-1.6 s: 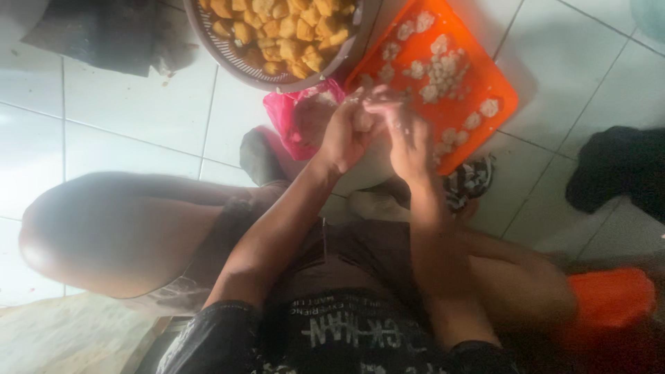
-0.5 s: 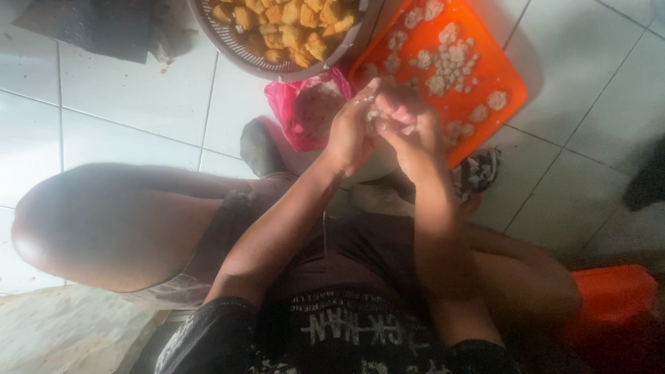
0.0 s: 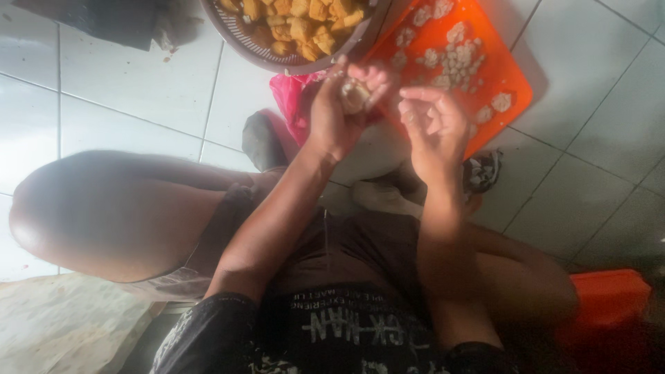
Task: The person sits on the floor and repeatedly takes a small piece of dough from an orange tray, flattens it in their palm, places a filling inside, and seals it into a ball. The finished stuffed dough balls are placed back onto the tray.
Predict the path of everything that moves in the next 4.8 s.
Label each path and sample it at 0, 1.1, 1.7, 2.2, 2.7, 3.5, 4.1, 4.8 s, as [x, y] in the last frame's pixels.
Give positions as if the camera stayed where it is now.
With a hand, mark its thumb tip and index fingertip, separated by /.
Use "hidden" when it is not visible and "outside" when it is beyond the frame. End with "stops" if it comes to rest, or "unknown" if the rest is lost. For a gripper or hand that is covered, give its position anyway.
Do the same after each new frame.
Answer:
pale dough piece: [355, 96] [364, 139] [365, 143] [368, 132] [375, 105] [376, 98] stops
small filling piece: hidden hidden hidden hidden [437, 99] [378, 97] hidden hidden
left hand: [338, 61]/[355, 77] [359, 108]/[368, 114] [366, 112]/[376, 124] [364, 103]/[380, 112] [371, 71]/[391, 83] [370, 72]/[395, 81] [385, 76]/[406, 93] [368, 73]/[383, 84]
right hand: [405, 108]/[411, 94] [423, 59]/[421, 54] [433, 93]/[430, 72] [414, 81]/[415, 73] [427, 92]/[426, 84] [390, 108]/[388, 92] [392, 107]/[393, 100] [382, 111]/[386, 100]

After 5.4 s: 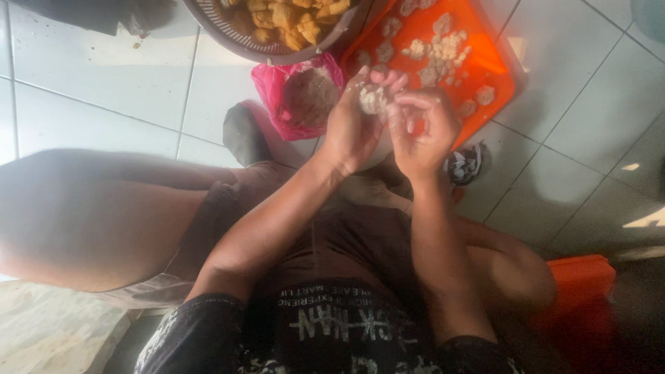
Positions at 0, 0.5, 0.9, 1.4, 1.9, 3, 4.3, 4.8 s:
pale dough piece: [373, 100] [373, 98] [368, 96] [372, 102] [400, 112] [498, 99] [486, 94] [486, 94]
left hand: [360, 74]/[375, 83] [364, 73]/[383, 85] [356, 68]/[375, 76] [367, 74]/[383, 86] [403, 119]/[418, 89] [386, 101]/[389, 90] [369, 102]/[380, 91] [356, 85]/[370, 81]
right hand: [386, 104]/[399, 100] [379, 107]/[385, 99] [386, 112]/[399, 100] [396, 104]/[403, 100] [434, 71]/[412, 71] [533, 72]/[516, 77] [435, 63]/[429, 63] [480, 72]/[459, 93]

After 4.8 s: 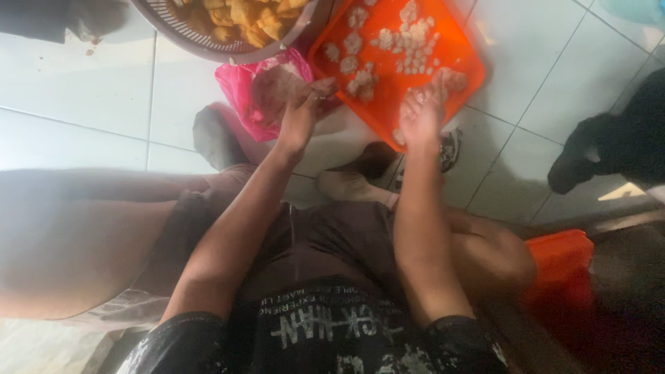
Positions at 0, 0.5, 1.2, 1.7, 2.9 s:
pale dough piece: [418, 102] [390, 95] [326, 92] [335, 100] [312, 102]
left hand: [325, 80]/[339, 75] [310, 78]/[331, 66] [314, 57]/[329, 73] [328, 65]/[341, 96] [301, 69]/[312, 84]
right hand: [448, 58]/[429, 81] [412, 64]/[395, 80] [346, 94]/[361, 62] [335, 109]/[348, 74] [411, 68]/[413, 56]

